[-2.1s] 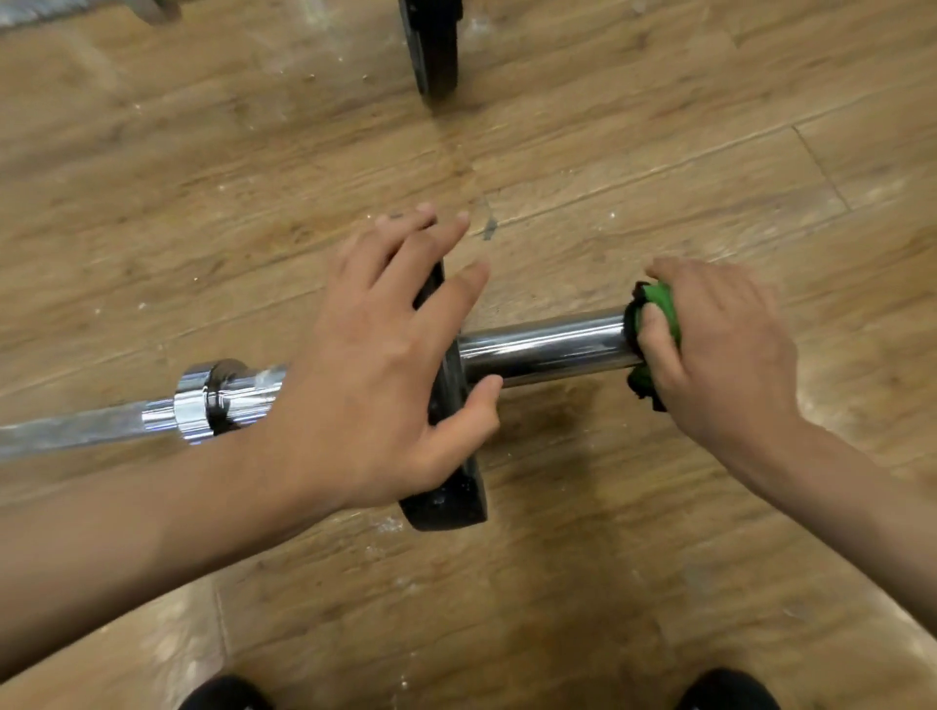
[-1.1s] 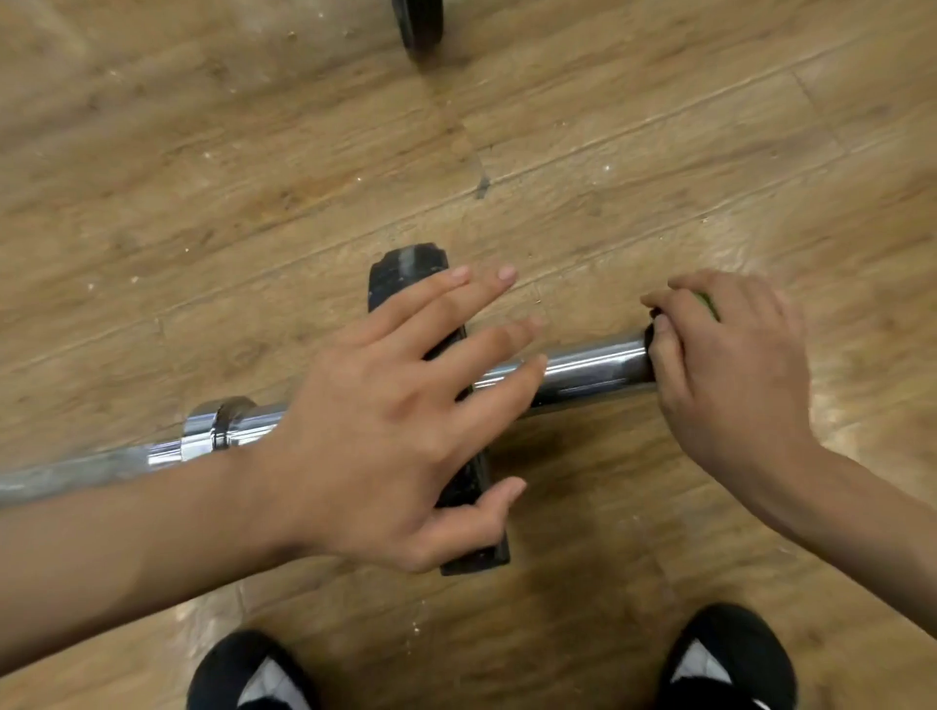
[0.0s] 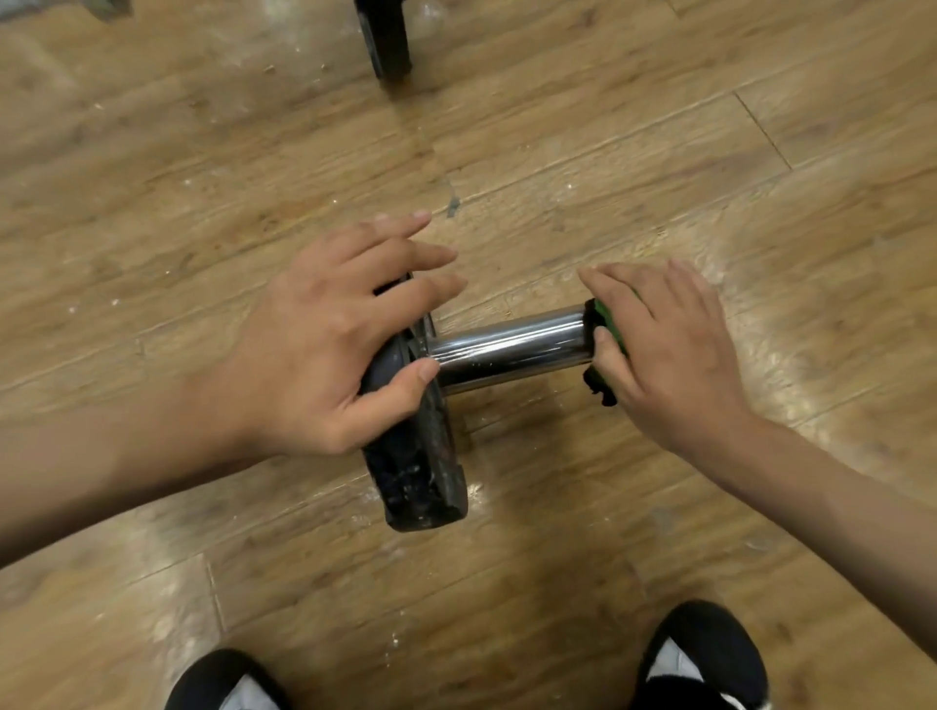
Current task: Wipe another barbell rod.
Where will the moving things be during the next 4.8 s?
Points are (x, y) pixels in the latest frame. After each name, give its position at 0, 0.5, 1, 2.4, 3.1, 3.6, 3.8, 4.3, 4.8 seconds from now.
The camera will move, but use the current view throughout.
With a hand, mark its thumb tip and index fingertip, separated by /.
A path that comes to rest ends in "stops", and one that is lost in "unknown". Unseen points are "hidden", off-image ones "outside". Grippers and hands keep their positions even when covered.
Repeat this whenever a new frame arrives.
green cloth with black trim: (605, 340) (603, 331) (634, 304) (560, 383) (648, 331) (649, 332) (642, 335) stops
chrome barbell with black plate: (439, 363) (438, 358) (433, 340) (200, 429) (187, 393) (199, 397) (208, 400) stops
left hand: (432, 350)/(451, 281) (431, 344)/(454, 276) (417, 294)/(443, 238) (448, 428)/(466, 354) (427, 362)/(450, 306) (430, 372)/(447, 318) (428, 390)/(449, 332) (431, 400)/(453, 344) (429, 401)/(453, 342)
right hand: (608, 323)/(600, 272) (594, 314)/(580, 279) (637, 281)/(621, 251) (554, 383)/(527, 340) (642, 318)/(620, 280) (611, 309)/(582, 298) (611, 320)/(573, 299) (606, 339)/(576, 310) (610, 347)/(582, 313)

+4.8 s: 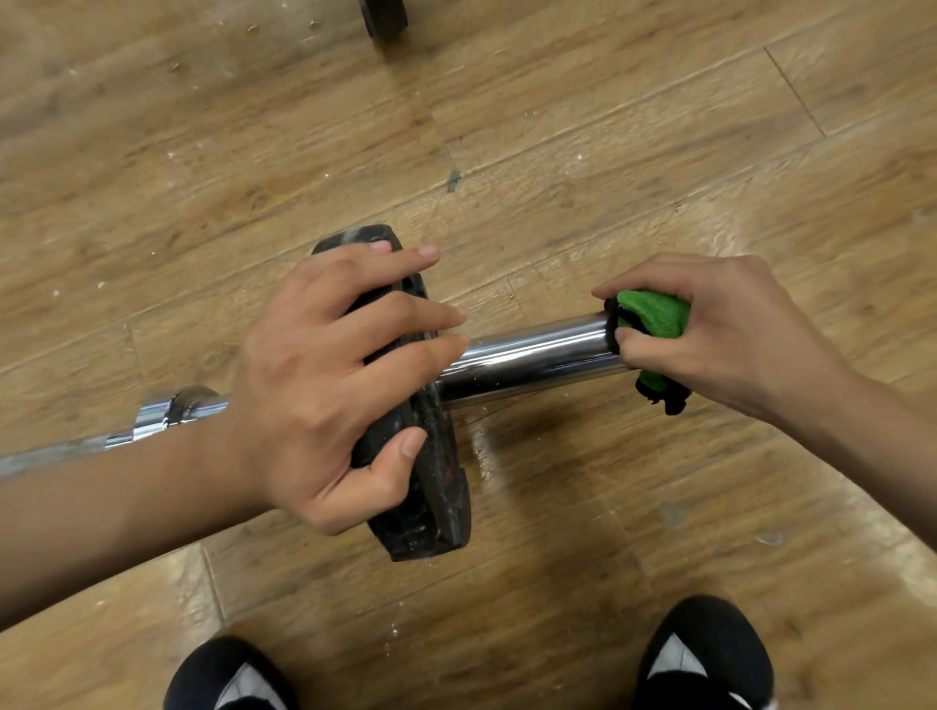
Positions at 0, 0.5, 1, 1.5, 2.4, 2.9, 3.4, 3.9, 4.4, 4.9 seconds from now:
green cloth with black trim: (654, 329) (661, 331) (657, 329) (622, 315) (600, 218) (575, 135) (550, 117) (500, 193) (499, 243) (375, 147)
chrome barbell with black plate: (179, 413) (173, 414) (169, 409) (159, 382) (141, 307) (147, 229) (387, 151) (143, 236) (106, 312) outside
left hand: (423, 403)/(450, 334) (424, 401)/(449, 336) (421, 395)/(449, 328) (412, 364)/(442, 295) (417, 303)/(384, 140) (405, 163)/(352, 28) (359, 38)/outside (405, 213)/(368, 82) (419, 413)/(404, 245) (222, 421)/(211, 223)
right hand: (623, 337)/(592, 299) (625, 332)/(597, 304) (614, 327)/(595, 307) (623, 283)/(622, 259) (608, 204)/(605, 141) (559, 132)/(574, 95) (527, 133)/(541, 54) (489, 188)/(500, 150) (487, 218)/(509, 229) (303, 143)/(371, 104)

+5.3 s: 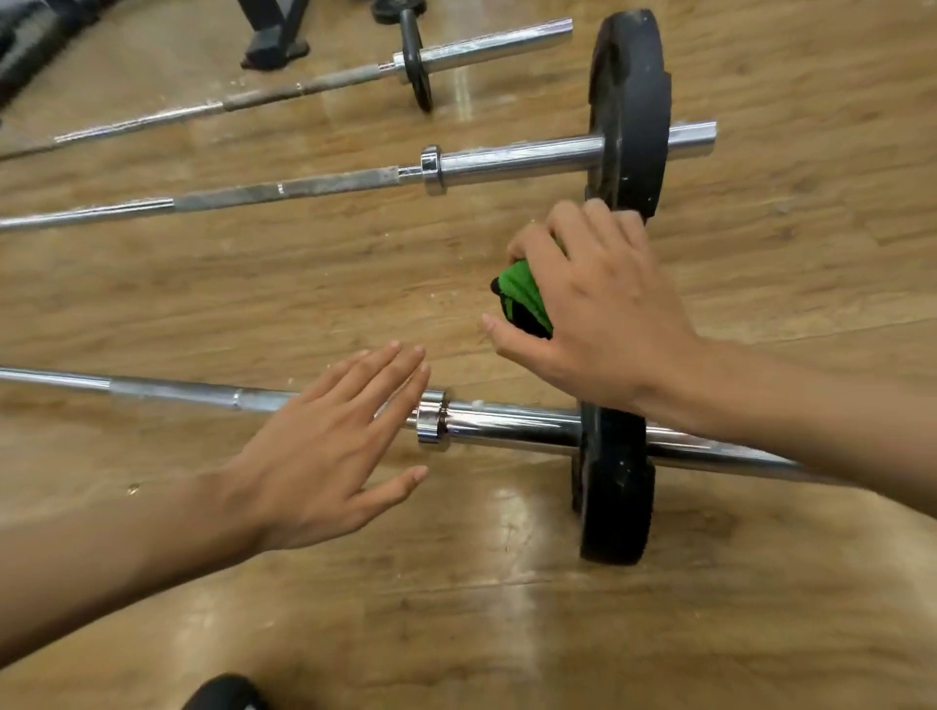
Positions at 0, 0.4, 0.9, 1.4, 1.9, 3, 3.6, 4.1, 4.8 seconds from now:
green cloth with black trim: (523, 296) (466, 287) (476, 400) (469, 413) (504, 476) (520, 410) (475, 408) (531, 374) (516, 365)
chrome barbell with black plate: (432, 417) (432, 417) (416, 402) (409, 423) (408, 480) (413, 424) (416, 395) (414, 369) (419, 353)
left hand: (429, 459)/(420, 358) (415, 423)/(423, 342) (435, 439)/(442, 367) (426, 478)/(438, 385) (415, 517)/(433, 442) (428, 427)/(437, 387) (433, 390)/(422, 390) (432, 357)/(425, 368) (442, 350)/(423, 355)
right hand: (480, 306)/(524, 259) (454, 272)/(482, 270) (474, 400)/(489, 389) (482, 414)/(491, 398) (511, 486)/(525, 458) (527, 421)/(536, 398) (489, 406)/(490, 379) (527, 396)/(537, 353) (514, 377)/(513, 341)

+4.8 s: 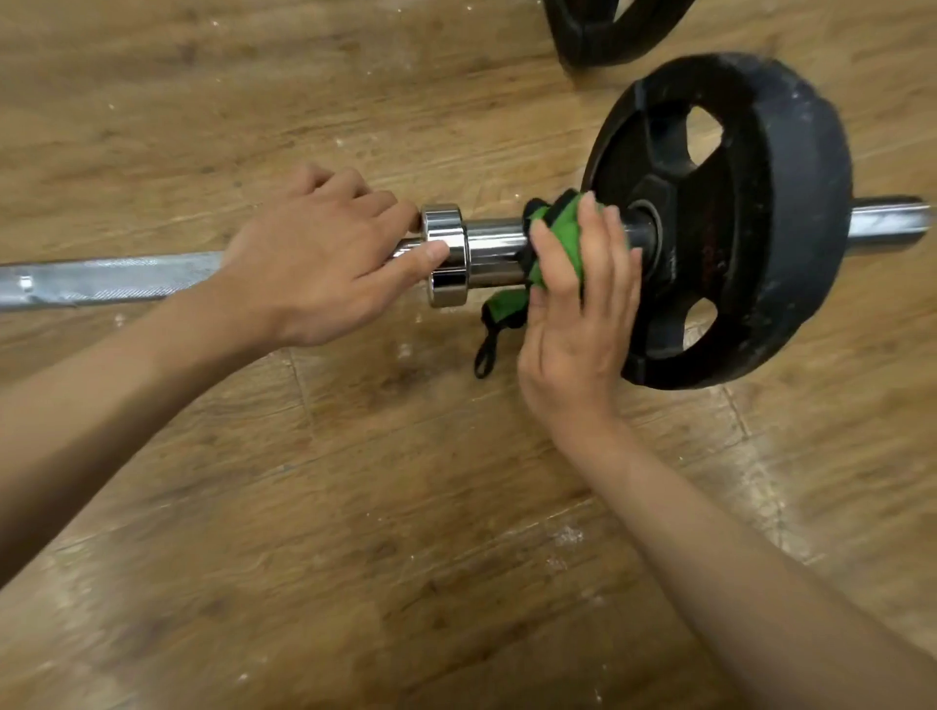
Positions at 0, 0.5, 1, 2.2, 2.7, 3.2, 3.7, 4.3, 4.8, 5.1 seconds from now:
green cloth with black trim: (553, 252) (561, 241) (501, 270) (426, 307) (567, 273) (452, 292) (330, 354) (382, 310) (342, 290) (309, 332)
chrome barbell with black plate: (445, 256) (447, 285) (436, 311) (376, 323) (410, 306) (391, 308) (311, 321) (205, 321) (230, 321) (359, 314)
left hand: (440, 240)/(383, 251) (439, 291)/(385, 269) (440, 340)/(397, 283) (271, 303)/(240, 278) (265, 291)/(232, 272) (271, 284)/(241, 273) (266, 299)/(222, 277) (379, 289)/(371, 266) (391, 304)/(379, 277) (315, 291)/(284, 287)
right hand: (551, 272)/(547, 212) (557, 255)/(556, 219) (471, 254)/(462, 254) (412, 312)/(414, 268) (572, 298)/(579, 247) (435, 326)/(426, 280) (331, 323)/(330, 300) (414, 265)/(418, 251) (416, 251)/(414, 266) (406, 284)/(417, 266)

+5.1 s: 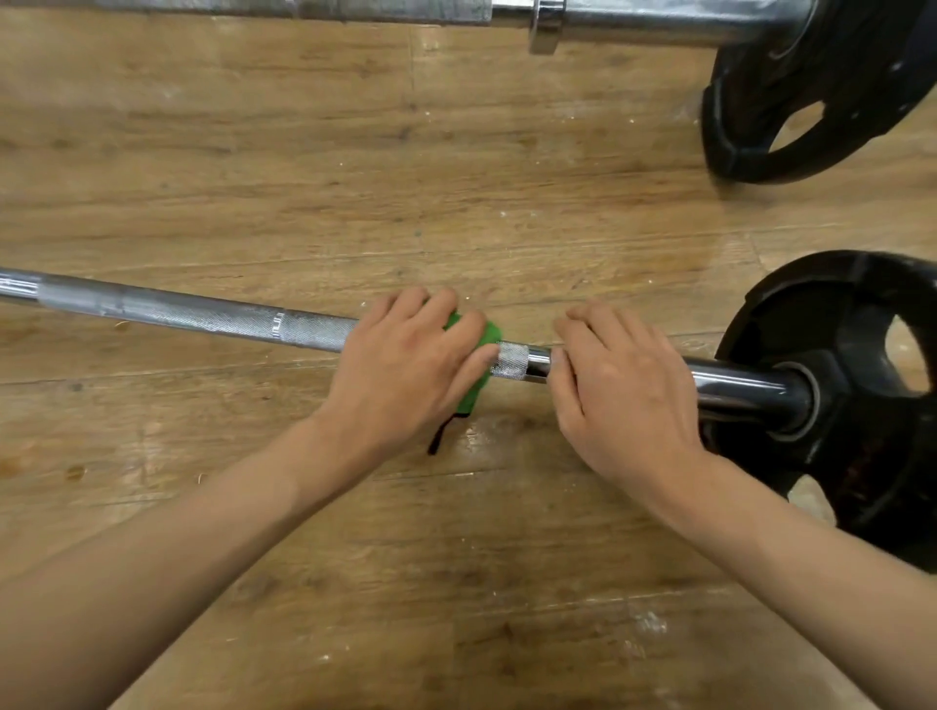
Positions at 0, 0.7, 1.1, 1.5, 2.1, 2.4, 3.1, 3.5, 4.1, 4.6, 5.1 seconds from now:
green cloth with black trim: (468, 366) (487, 328) (425, 359) (499, 335) (320, 379) (462, 392) (517, 435) (401, 402) (311, 400) (539, 435) (395, 380)
chrome barbell with black plate: (512, 360) (418, 358) (463, 368) (440, 368) (450, 423) (390, 427) (359, 417) (464, 433) (433, 431) (378, 413) (447, 431)
left hand: (488, 335)/(455, 325) (577, 391)/(544, 334) (435, 349)/(411, 333) (584, 419)/(549, 349) (390, 401)/(356, 370) (540, 497)/(520, 414) (505, 446)/(493, 400) (398, 396)/(380, 381) (303, 376)/(292, 366) (516, 434)/(507, 403) (403, 383)/(381, 387)
right hand: (564, 344)/(568, 330) (569, 343)/(553, 304) (577, 343)/(559, 305) (572, 346)/(559, 319) (569, 404)/(552, 399) (561, 422)/(550, 410) (558, 424)/(549, 394) (517, 433)/(546, 408) (491, 469)/(552, 413) (509, 479)/(560, 377) (486, 482)/(554, 367)

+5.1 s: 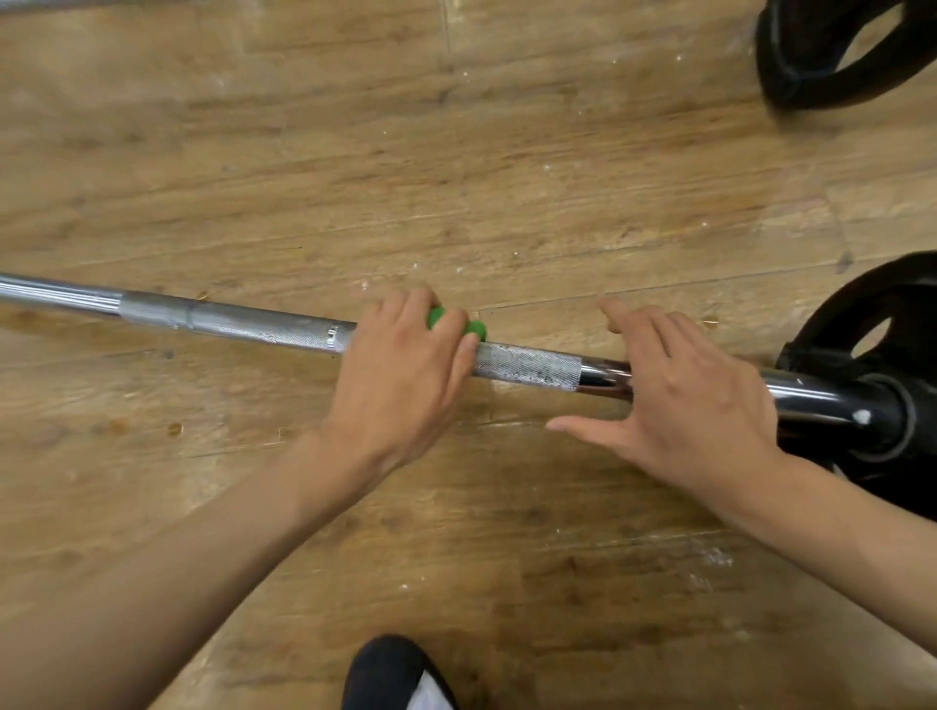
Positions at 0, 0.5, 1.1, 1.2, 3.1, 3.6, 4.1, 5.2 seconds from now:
green cloth with black trim: (457, 325) (462, 362) (374, 320) (371, 318) (307, 368) (342, 382) (471, 359) (531, 394)
chrome barbell with black plate: (512, 365) (523, 381) (380, 375) stops
left hand: (466, 325)/(443, 334) (472, 357)/(448, 346) (465, 350)/(433, 326) (449, 347)/(432, 326) (303, 335)/(281, 325) (333, 346)/(313, 330) (531, 406)/(500, 363) (527, 403)/(511, 362)
right hand: (550, 416)/(612, 305) (565, 407)/(596, 338) (575, 435)/(513, 355) (577, 433)/(517, 352) unknown

